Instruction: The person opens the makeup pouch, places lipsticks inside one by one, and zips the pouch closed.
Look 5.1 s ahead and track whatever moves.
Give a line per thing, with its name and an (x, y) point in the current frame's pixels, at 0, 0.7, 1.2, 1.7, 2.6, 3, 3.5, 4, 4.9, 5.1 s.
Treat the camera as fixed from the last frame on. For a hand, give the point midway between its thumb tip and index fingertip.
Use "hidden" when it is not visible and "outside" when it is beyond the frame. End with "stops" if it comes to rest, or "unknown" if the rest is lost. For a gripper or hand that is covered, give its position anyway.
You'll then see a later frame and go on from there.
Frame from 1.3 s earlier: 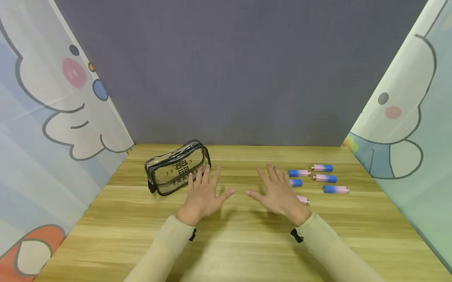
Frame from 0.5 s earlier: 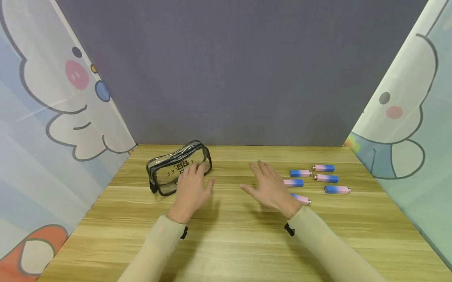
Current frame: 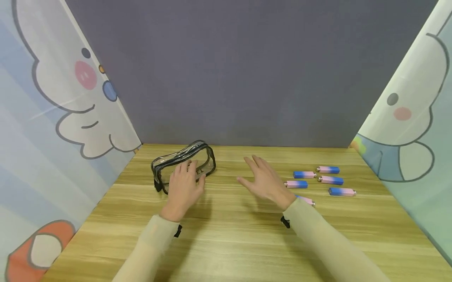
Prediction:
clear makeup pouch with black trim: (184, 168) (184, 168) (183, 167) (184, 167) (197, 169) (203, 169) (212, 169) (221, 170) (236, 169) (238, 169)
left hand: (198, 169) (185, 163) (177, 165) (175, 165) (186, 165) (193, 165) (202, 165) (210, 165) (216, 164) (215, 164)
right hand: (241, 168) (227, 163) (221, 158) (218, 159) (216, 155) (223, 159) (233, 160) (242, 162) (260, 164) (263, 163)

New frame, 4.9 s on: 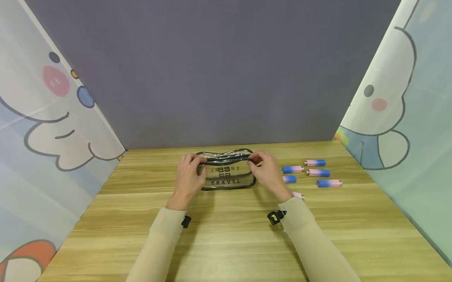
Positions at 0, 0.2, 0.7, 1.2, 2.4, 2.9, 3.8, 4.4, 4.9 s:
left hand: (204, 166) (203, 166) (201, 166) (203, 168) (196, 165) (194, 170) (196, 176) stops
right hand: (248, 162) (251, 162) (252, 162) (244, 162) (210, 167) stops

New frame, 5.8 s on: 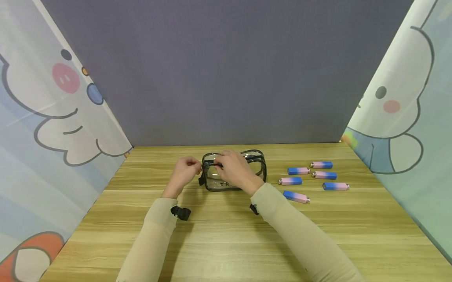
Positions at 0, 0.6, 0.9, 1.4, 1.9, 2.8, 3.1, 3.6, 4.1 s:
left hand: (198, 168) (198, 164) (198, 163) stops
right hand: (213, 168) (212, 168) (212, 168) (212, 167) (212, 167) (222, 169) stops

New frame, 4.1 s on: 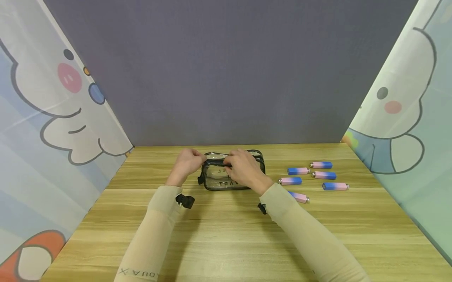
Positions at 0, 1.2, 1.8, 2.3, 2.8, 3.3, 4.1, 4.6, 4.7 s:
left hand: (202, 161) (205, 160) (204, 161) (207, 161) (210, 162) (208, 162) (212, 162) (217, 163) (218, 163)
right hand: (223, 170) (227, 169) (231, 169) (229, 170) (228, 171) (234, 169) stops

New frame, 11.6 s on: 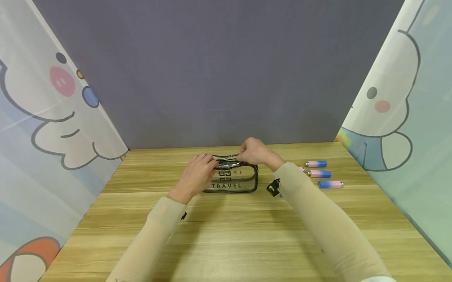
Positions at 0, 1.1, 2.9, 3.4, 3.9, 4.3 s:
right hand: (242, 160) (247, 159) (257, 162) (259, 163) (260, 165) (261, 167)

